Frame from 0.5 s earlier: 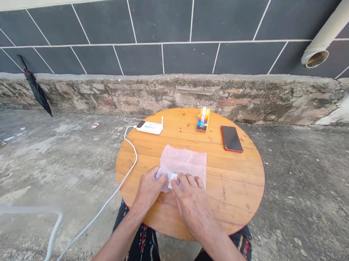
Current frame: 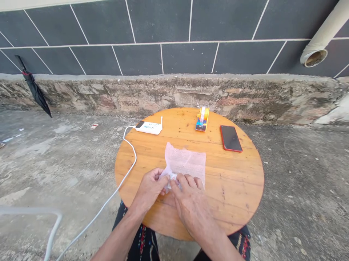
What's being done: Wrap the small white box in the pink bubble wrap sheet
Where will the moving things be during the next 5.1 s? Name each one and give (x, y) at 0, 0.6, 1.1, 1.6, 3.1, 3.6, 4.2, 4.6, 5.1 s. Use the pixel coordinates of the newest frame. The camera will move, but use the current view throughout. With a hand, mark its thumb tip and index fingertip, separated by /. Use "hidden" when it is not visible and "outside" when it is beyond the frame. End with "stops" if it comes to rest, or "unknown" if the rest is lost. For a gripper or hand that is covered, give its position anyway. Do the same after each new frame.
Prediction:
pink bubble wrap sheet: (184, 165) (185, 165) (186, 165) (188, 173) (185, 176) (188, 174) (185, 174) (184, 173) (180, 170)
small white box: (173, 179) (173, 180) (175, 184) (178, 184) (179, 185) (179, 185) stops
left hand: (170, 176)/(168, 179) (170, 186)/(174, 178) (171, 185)/(181, 182) (171, 186)/(179, 187) (171, 186)/(178, 189) (171, 185)/(176, 191) (172, 186)/(177, 191) (171, 186)/(177, 192) (172, 187)/(176, 195)
right hand: (177, 191)/(170, 182) (179, 195)/(171, 185) (186, 194)/(174, 188) (214, 192)/(211, 190) (199, 199)/(199, 181) (196, 191)/(198, 189) (198, 188)/(204, 196) (191, 182)/(200, 191) (182, 177)/(188, 188)

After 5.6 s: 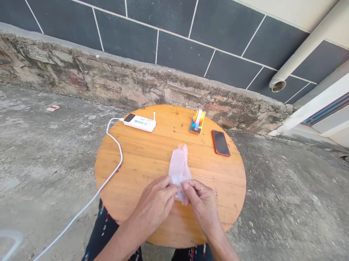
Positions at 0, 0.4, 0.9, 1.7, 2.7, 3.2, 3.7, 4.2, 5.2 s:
pink bubble wrap sheet: (179, 171) (178, 170) (178, 173) (179, 173) (179, 172) (180, 171) (180, 170) (181, 170) (181, 180)
left hand: (171, 191)/(174, 201) (171, 196)/(182, 193) (173, 192)/(177, 192) (171, 191)/(176, 193) (171, 191)/(177, 196) stops
right hand: (185, 184)/(182, 192) (182, 195)/(177, 179) (190, 195)/(184, 177) (187, 175)/(187, 178) (185, 177)/(180, 175) (187, 183)/(178, 181) (186, 183)/(178, 181) (187, 185)/(180, 182) (179, 162)/(184, 166)

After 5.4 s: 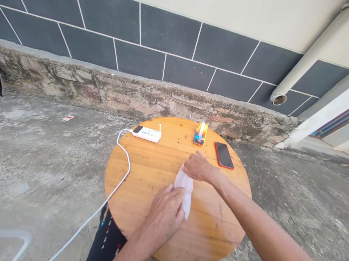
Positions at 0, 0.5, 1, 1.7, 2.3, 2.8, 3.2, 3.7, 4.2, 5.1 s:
left hand: (175, 205)/(182, 207) (175, 206)/(182, 208) (175, 204)/(180, 209) (175, 206)/(180, 210) (175, 210)/(181, 215) (177, 210)/(182, 215) (178, 209)/(182, 215) (181, 208)/(183, 215) (181, 207)/(182, 210) (181, 202)/(182, 200)
right hand: (186, 167)/(191, 172) (196, 175)/(188, 173) (188, 178)/(184, 168) (194, 172)/(194, 165) (197, 174)/(195, 171) (193, 225)/(191, 201) (187, 223)/(186, 203) (190, 220)/(185, 203) (188, 223)/(185, 206) (184, 225)/(182, 202)

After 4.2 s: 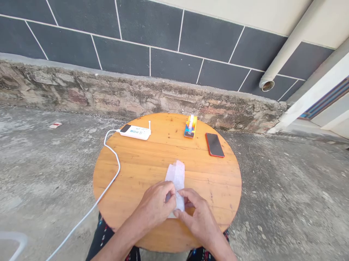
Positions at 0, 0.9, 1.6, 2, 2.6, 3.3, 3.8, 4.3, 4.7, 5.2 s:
small white box: hidden hidden hidden hidden (173, 202) (174, 195) (174, 191) (173, 193) (175, 196) (175, 193)
left hand: (170, 198)/(171, 201) (171, 194)/(173, 192) (170, 180)/(171, 185) (170, 180)/(169, 186) (167, 181)/(168, 186) (167, 179)/(168, 183) (167, 194)/(169, 183) (167, 203)/(173, 185) (166, 205)/(174, 187) (168, 199)/(172, 186)

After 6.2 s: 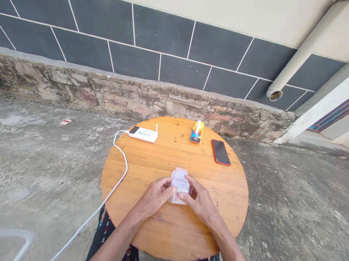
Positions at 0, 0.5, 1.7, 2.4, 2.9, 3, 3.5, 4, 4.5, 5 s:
right hand: (181, 194)/(183, 179) (181, 192)/(181, 188) stops

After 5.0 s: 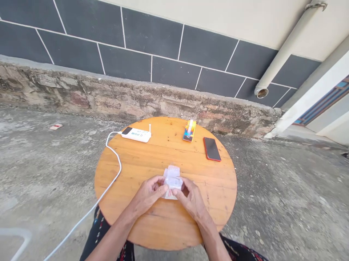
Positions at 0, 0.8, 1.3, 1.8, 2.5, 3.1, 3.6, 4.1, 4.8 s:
left hand: (168, 185)/(169, 183) (168, 186)/(169, 177) (168, 191)/(170, 181) (170, 180)/(171, 182) (170, 183)/(173, 175) (170, 184)/(172, 178) (169, 185)/(172, 178) (169, 184)/(172, 176) (168, 184)/(170, 173)
right hand: (174, 190)/(173, 182) (173, 193)/(175, 181) (173, 192)/(173, 185) (176, 190)/(177, 177) (181, 180)/(177, 172) (178, 172)/(177, 175) (178, 172)/(175, 175) (170, 170)/(171, 174) (173, 168)/(173, 174)

